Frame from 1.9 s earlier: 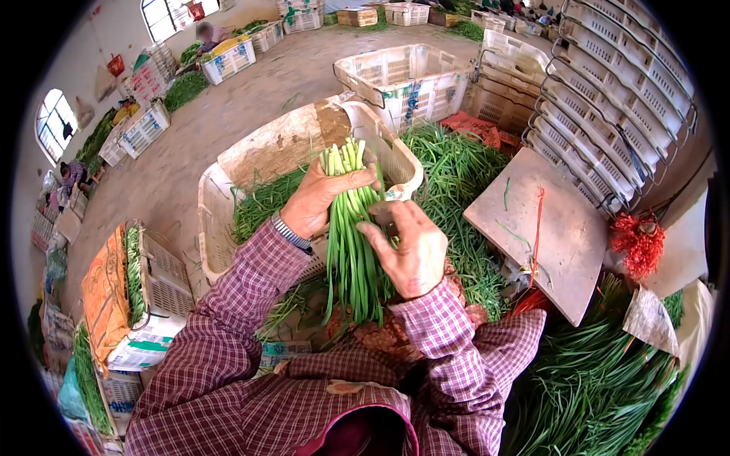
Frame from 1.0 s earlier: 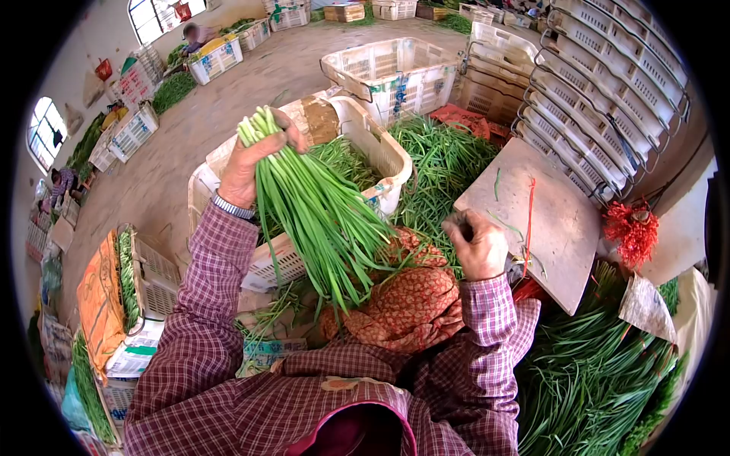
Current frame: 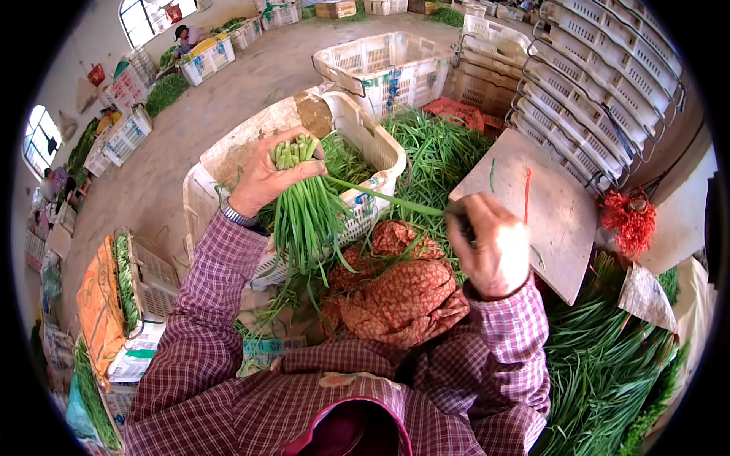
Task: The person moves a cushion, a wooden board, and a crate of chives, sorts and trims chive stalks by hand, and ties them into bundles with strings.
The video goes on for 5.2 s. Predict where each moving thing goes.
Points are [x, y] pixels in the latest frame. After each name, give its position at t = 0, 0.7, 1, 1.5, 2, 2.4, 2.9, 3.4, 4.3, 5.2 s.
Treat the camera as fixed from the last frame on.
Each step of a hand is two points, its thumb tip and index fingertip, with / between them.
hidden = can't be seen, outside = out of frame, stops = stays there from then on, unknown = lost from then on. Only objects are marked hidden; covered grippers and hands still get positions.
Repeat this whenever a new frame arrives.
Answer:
bunch of trimmed chives: [306, 205] [310, 215] [312, 215] [285, 215] [285, 221] [283, 218] [283, 218] [369, 232] [402, 290] [402, 290]
left hand: [318, 164]/[316, 153] [295, 156]/[297, 146] [311, 163]/[312, 154] [200, 135]/[207, 127] [182, 133]/[186, 128] [185, 134]/[189, 129] [188, 133]/[195, 127] [451, 304]/[448, 302] [442, 380]/[449, 373] [448, 380]/[466, 368]
right hand: [455, 218]/[463, 215] [353, 209]/[362, 202] [416, 178]/[422, 186] [408, 264]/[411, 258] [390, 249]/[394, 250] [367, 251]/[369, 247] [364, 245]/[373, 242] [469, 248]/[474, 230] [443, 305]/[442, 299] [430, 313]/[441, 307]

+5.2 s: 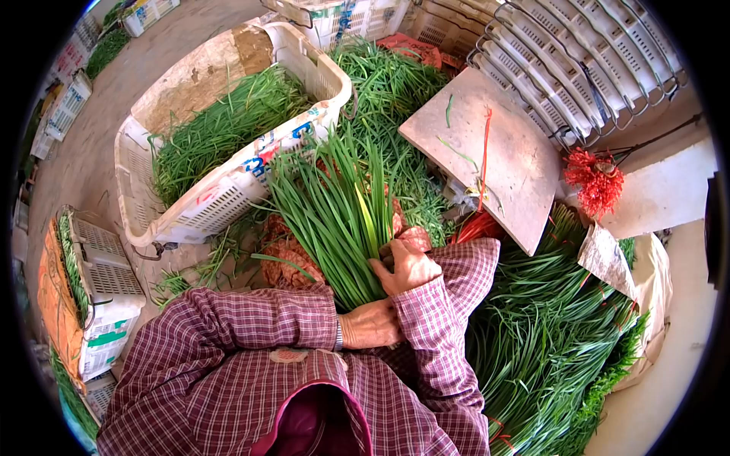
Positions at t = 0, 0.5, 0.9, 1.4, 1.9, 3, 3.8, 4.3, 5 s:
yellowed chive leaf: [367, 222] [428, 221] [483, 268] hidden hidden hidden hidden hidden hidden
left hand: [404, 336]/[422, 322] [398, 333]/[403, 323] [396, 330]/[399, 326] [400, 330]/[409, 325] [401, 325]/[410, 319] [397, 331]/[412, 324] [392, 331]/[387, 326] [382, 330]/[395, 323] [390, 340]/[385, 336]
right hand: [378, 260]/[390, 254] [411, 258]/[412, 257] [491, 265]/[489, 261] [366, 246]/[361, 226] [384, 255]/[377, 225] [367, 264]/[373, 256] [462, 206]/[441, 203] [361, 203]/[359, 199] [378, 205]/[368, 193]

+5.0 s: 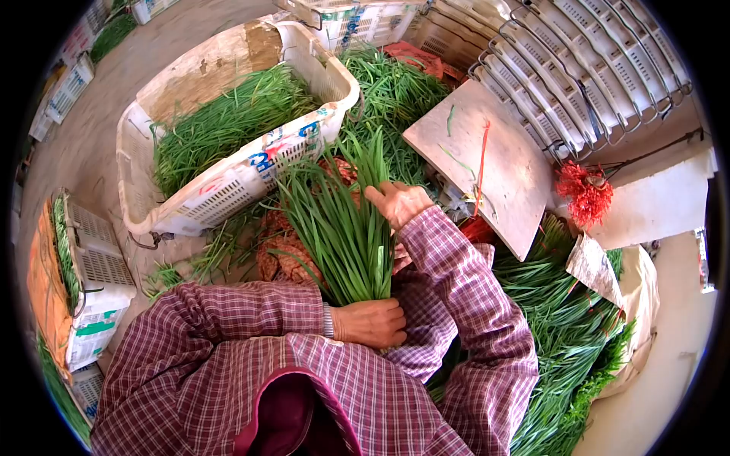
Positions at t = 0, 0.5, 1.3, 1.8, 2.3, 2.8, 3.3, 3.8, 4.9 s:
bunch of trimmed chives: [348, 237] [351, 248] [416, 170] [418, 138] [457, 186] [483, 226] [509, 257] [395, 283] [459, 371]
left hand: [390, 335]/[386, 330] [387, 351]/[387, 346] [457, 186]/[454, 160] [519, 18]/[509, 24] [475, 149]/[450, 120] [465, 73]/[464, 107] [368, 162]/[382, 75] [458, 177]/[474, 166] [486, 288]/[494, 264]
right hand: [384, 205]/[375, 192] [388, 206]/[382, 195] [400, 223]/[450, 135] [378, 163]/[397, 134] [464, 186]/[435, 171] [483, 253]/[449, 222] [507, 302]/[466, 231] [396, 294]/[368, 240] [541, 322]/[539, 296]

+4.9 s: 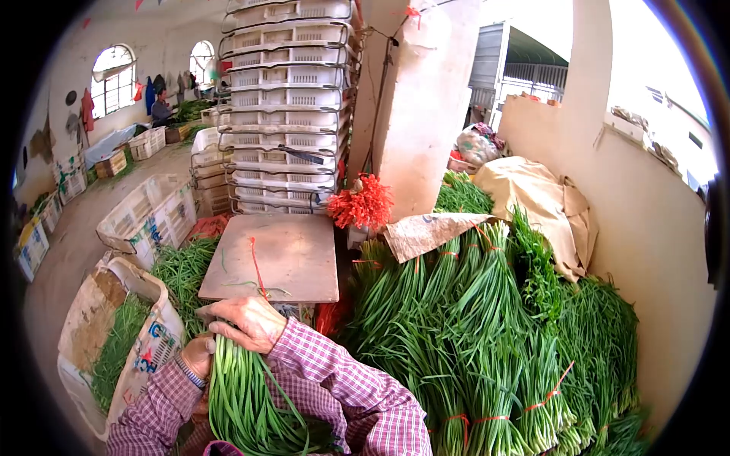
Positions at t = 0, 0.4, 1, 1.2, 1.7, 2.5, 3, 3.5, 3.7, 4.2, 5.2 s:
bunch of trimmed chives: [245, 399] [241, 395] [122, 262] [94, 253] [161, 256] [347, 185] [310, 242] [301, 228] [310, 235] [225, 240] [299, 262]
red string: [257, 268] [257, 268] [257, 268] [257, 268] [257, 268] [257, 268] [257, 268] [255, 268] [257, 263] [160, 243] [248, 266]
left hand: [207, 340]/[234, 326] [219, 353]/[231, 333] [75, 186]/[82, 170] [56, 180]/[58, 169] [147, 225]/[136, 222] [183, 230]/[172, 193] [249, 297]/[247, 279] [260, 276]/[254, 276] [257, 276]/[251, 275] [161, 234]/[159, 237] [248, 292]/[241, 284]
right hand: [215, 330]/[208, 319] [202, 332]/[197, 324] [158, 318]/[159, 265] [214, 327]/[211, 303] [140, 291]/[156, 230] [275, 160]/[312, 142] [279, 239]/[272, 219] [268, 228]/[276, 207] [268, 238]/[274, 225] [205, 209]/[222, 194] [271, 277]/[271, 243]

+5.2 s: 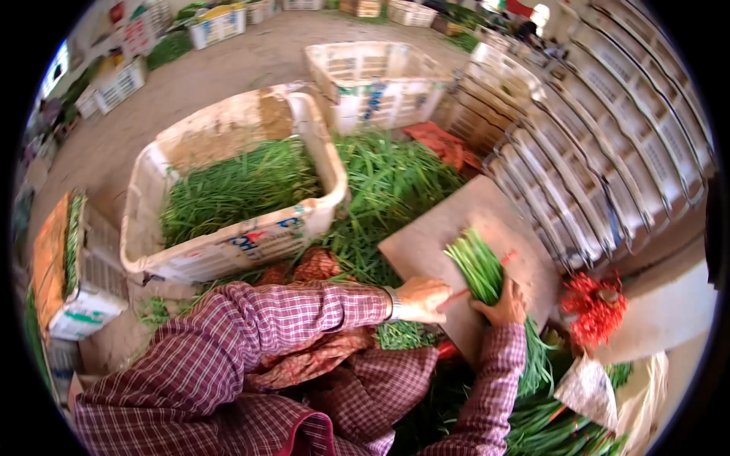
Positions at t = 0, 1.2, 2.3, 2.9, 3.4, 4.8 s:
white crate of chives: [234, 192] [212, 182] [215, 182] [215, 183] [201, 186] [204, 213]
handful of untrimmed chives: hidden [211, 178] [203, 188] [170, 160] [180, 102] [219, 141]
left hand: [442, 322]/[443, 298] [203, 211]/[199, 182] [195, 193]/[194, 187] [153, 117]/[157, 119] [137, 44]/[146, 46] [145, 57]/[163, 56]
right hand: [472, 306]/[508, 271] [276, 185]/[283, 185] [282, 185]/[287, 184] [286, 185]/[292, 186] [273, 194]/[271, 190] [320, 272]/[311, 242]

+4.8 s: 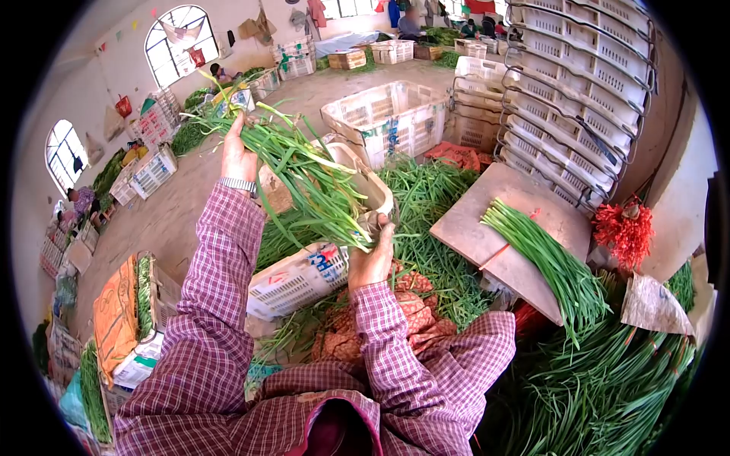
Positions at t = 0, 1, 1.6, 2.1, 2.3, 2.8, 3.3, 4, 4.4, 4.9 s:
handful of untrimmed chives: [299, 169] [323, 208] [285, 178] [280, 180] [281, 182] [253, 205] [252, 237] [244, 246] [274, 239] [290, 257]
small bunch of chive stalks: hidden [380, 243] [389, 286] [332, 281] [314, 294] [390, 280] [356, 278] [425, 260] [409, 271] [364, 261]
left hand: [239, 113]/[250, 113] [262, 167]/[270, 175] [229, 155]/[243, 156] [222, 153]/[240, 155] [220, 157]/[239, 159] [209, 159]/[216, 165] [236, 190]/[247, 197] [222, 195]/[240, 191] [278, 225]/[283, 221] [304, 257]/[306, 246]
right hand: [392, 224]/[381, 213] [436, 238]/[429, 230] [448, 244]/[453, 243] [314, 277]/[329, 254] [313, 266]/[318, 250] [474, 246]/[458, 246] [352, 225]/[352, 217] [515, 209]/[500, 209] [476, 205]/[464, 211] [375, 192]/[370, 193]

